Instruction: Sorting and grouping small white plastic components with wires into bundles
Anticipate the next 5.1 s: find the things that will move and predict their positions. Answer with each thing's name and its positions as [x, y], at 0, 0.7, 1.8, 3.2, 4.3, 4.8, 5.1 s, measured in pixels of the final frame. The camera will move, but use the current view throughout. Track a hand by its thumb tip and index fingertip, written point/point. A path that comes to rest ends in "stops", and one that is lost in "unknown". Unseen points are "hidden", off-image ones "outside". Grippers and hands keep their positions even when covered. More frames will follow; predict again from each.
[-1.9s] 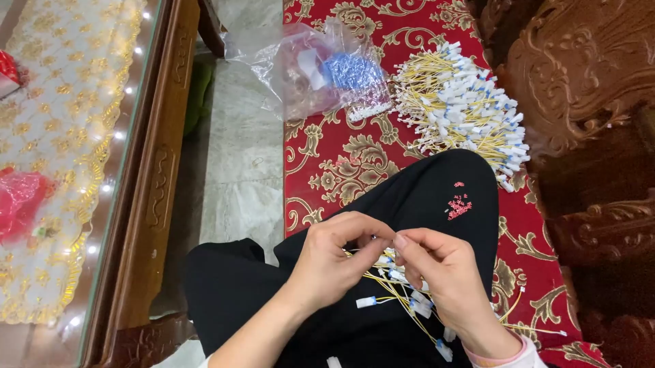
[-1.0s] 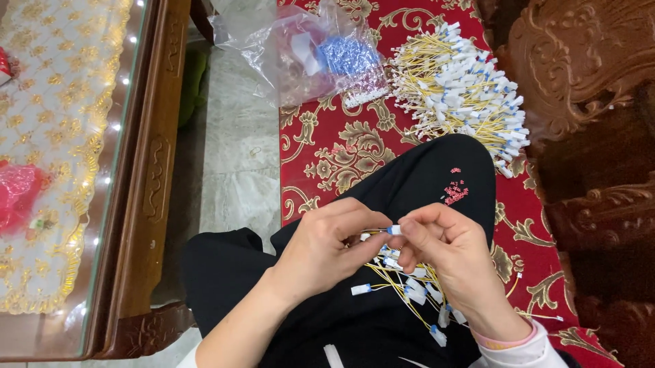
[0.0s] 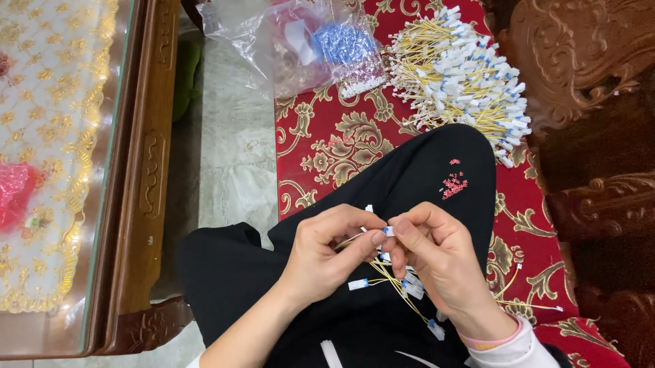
bundle of yellow wires with white connectors: [364, 234] [385, 232] [372, 247] [408, 246] [434, 203] [423, 222] [409, 214]
left hand: [379, 239]/[381, 235] [379, 242]/[386, 221] [369, 247]/[374, 246] [402, 260]/[405, 256] [449, 206]/[444, 204] [435, 214]/[448, 207] [426, 219]/[431, 212]
right hand: [401, 226]/[395, 226] [401, 222]/[393, 228] [386, 241]/[383, 243] [435, 241]/[422, 238] [451, 214]/[432, 216] [445, 217]/[426, 219] [447, 220]/[445, 206]

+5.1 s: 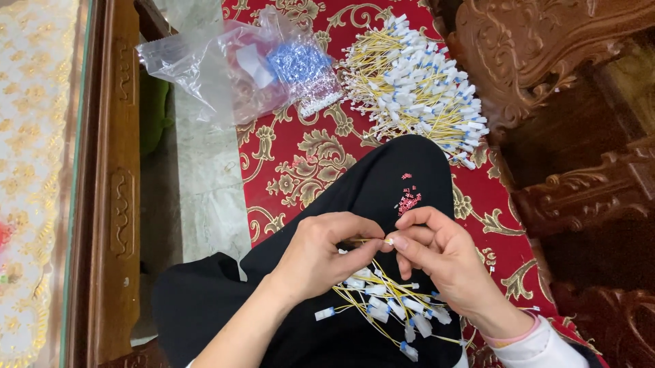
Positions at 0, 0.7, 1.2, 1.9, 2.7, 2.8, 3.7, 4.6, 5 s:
bundle of yellow wires with white connectors: [360, 241] [376, 250] [366, 247] [330, 222] [366, 185] [362, 190] [357, 243] [344, 268] [330, 240]
yellow wire with white connectors: hidden hidden hidden hidden [392, 277] [401, 271] hidden [389, 245] [373, 249]
left hand: [373, 248]/[377, 240] [377, 252]/[386, 243] [372, 250]/[382, 247] [358, 240]/[362, 234] [398, 192]/[394, 189] [396, 199]/[391, 190] [377, 238]/[383, 221] [379, 245]/[386, 237] [368, 251]/[375, 244]
right hand: [401, 242]/[400, 227] [400, 244]/[385, 245] [394, 250]/[383, 251] [395, 262]/[391, 258] [441, 288]/[428, 280] [455, 276]/[442, 268] unknown

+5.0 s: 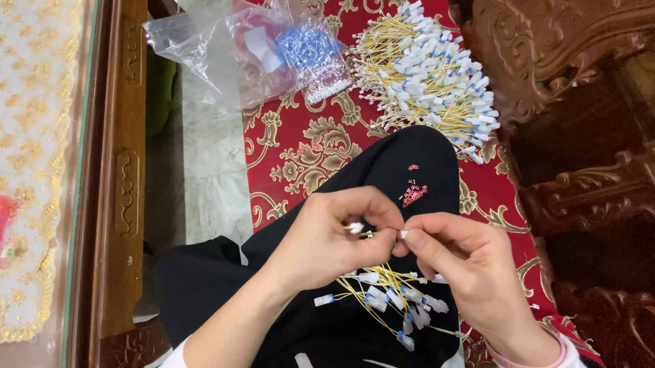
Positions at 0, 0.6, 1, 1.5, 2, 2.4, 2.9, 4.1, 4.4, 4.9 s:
bundle of yellow wires with white connectors: [350, 228] [348, 187] [404, 174] [398, 172] [385, 237] [374, 231] [379, 243] [375, 250] [371, 248] [361, 210]
yellow wire with white connectors: hidden hidden [397, 241] [419, 296] [419, 232] [410, 226] [404, 222] [408, 228] [411, 225] [393, 231]
left hand: [389, 242]/[397, 235] [363, 176]/[367, 196] [411, 180]/[410, 175] [406, 179]/[401, 176] [409, 226]/[424, 213] [401, 216]/[410, 209] [376, 233]/[405, 210] [396, 237]/[406, 220] [397, 230]/[414, 217] [392, 234]/[397, 222]
right hand: [414, 239]/[401, 237] [378, 241]/[380, 224] [394, 244]/[393, 233] [432, 266]/[420, 267] [432, 218]/[417, 215] [427, 220]/[416, 209] [422, 223]/[407, 224] [422, 228]/[406, 226] [423, 226]/[402, 221] [410, 234]/[397, 231]

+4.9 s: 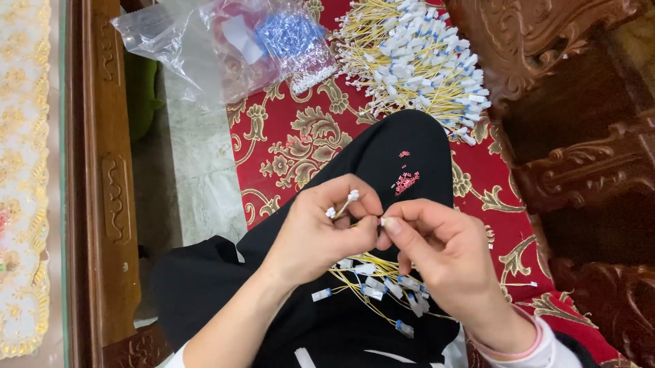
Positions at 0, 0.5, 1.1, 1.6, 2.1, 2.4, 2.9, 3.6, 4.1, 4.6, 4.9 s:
bundle of yellow wires with white connectors: [342, 208] [338, 203] [392, 174] [401, 178] [387, 199] [389, 221] [381, 213] [381, 245] [375, 245] [368, 211] [351, 208]
yellow wire with white connectors: hidden hidden [388, 250] [390, 221] [391, 238] [413, 217] [410, 221] [405, 218] [404, 222] [388, 224] hidden
left hand: [375, 230]/[379, 218] [351, 199]/[360, 217] [394, 179]/[394, 171] [406, 184]/[407, 179] [412, 209]/[412, 205] [414, 210]/[422, 200] [406, 212]/[416, 199] [393, 224]/[404, 212] [385, 227]/[405, 213] [395, 230]/[394, 221] [360, 214]/[369, 218]
right hand: [394, 229]/[381, 226] [423, 232]/[414, 231] [429, 260]/[425, 255] [431, 204]/[420, 202] [430, 206]/[416, 208] [429, 200]/[415, 200] [425, 207]/[411, 208] [422, 212]/[407, 221] [419, 216]/[401, 222] [405, 229]/[393, 226] [390, 233]/[380, 226]

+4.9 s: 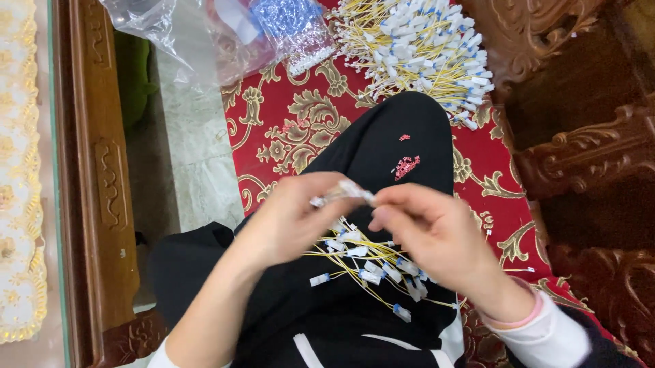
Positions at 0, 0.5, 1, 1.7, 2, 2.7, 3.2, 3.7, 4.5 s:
bundle of yellow wires with white connectors: [340, 193] [360, 149] [386, 167] [279, 206] [298, 247] [303, 261] [302, 259] [305, 221] [279, 232]
yellow wire with white connectors: hidden hidden [440, 231] [393, 223] [339, 231] [339, 235] [346, 235] [339, 233] hidden
left hand: [349, 199]/[359, 203] [370, 162]/[370, 150] [395, 168]/[395, 153] [315, 212]/[318, 205] [324, 243]/[331, 231] [318, 258]/[329, 234] [327, 249]/[341, 232] [334, 240]/[338, 229] [291, 256]/[291, 228]
right hand: [381, 218]/[370, 212] [378, 249]/[376, 245] [492, 226]/[477, 219] [452, 216]/[440, 201] [362, 233]/[355, 225] [353, 231]/[339, 233] [364, 229]/[347, 230] [357, 235]/[345, 233] [357, 233]/[354, 230]

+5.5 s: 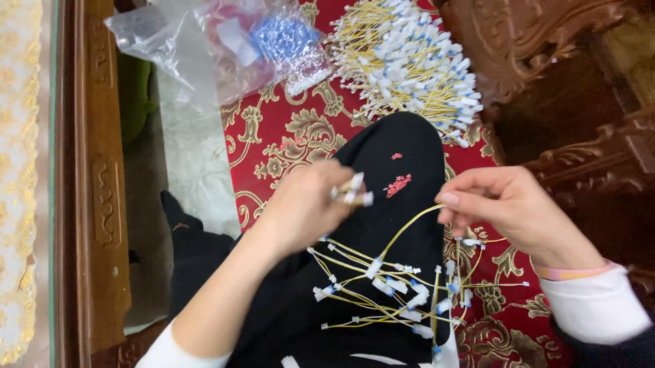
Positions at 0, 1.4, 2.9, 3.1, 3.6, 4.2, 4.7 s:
bundle of yellow wires with white connectors: [348, 193] [361, 200] [371, 202] [345, 178] [373, 168] [371, 165] [389, 148]
yellow wire with white connectors: [403, 227] [400, 205] [384, 213] hidden hidden hidden hidden
yellow wire with white connectors: hidden [377, 252] [377, 252] [377, 252] [371, 238] [364, 217] [366, 213]
left hand: [356, 207]/[355, 199] [398, 200]/[405, 188] [384, 223]/[395, 192] [360, 169]/[371, 181] [405, 166]/[404, 165] [399, 166]/[399, 159] [392, 158]/[389, 148]
right hand: [449, 201]/[440, 203] [414, 196]/[404, 194] [407, 218]/[396, 218] [409, 271]/[413, 260] [400, 241]/[389, 234] [404, 208]/[395, 204] [407, 202]/[399, 197]

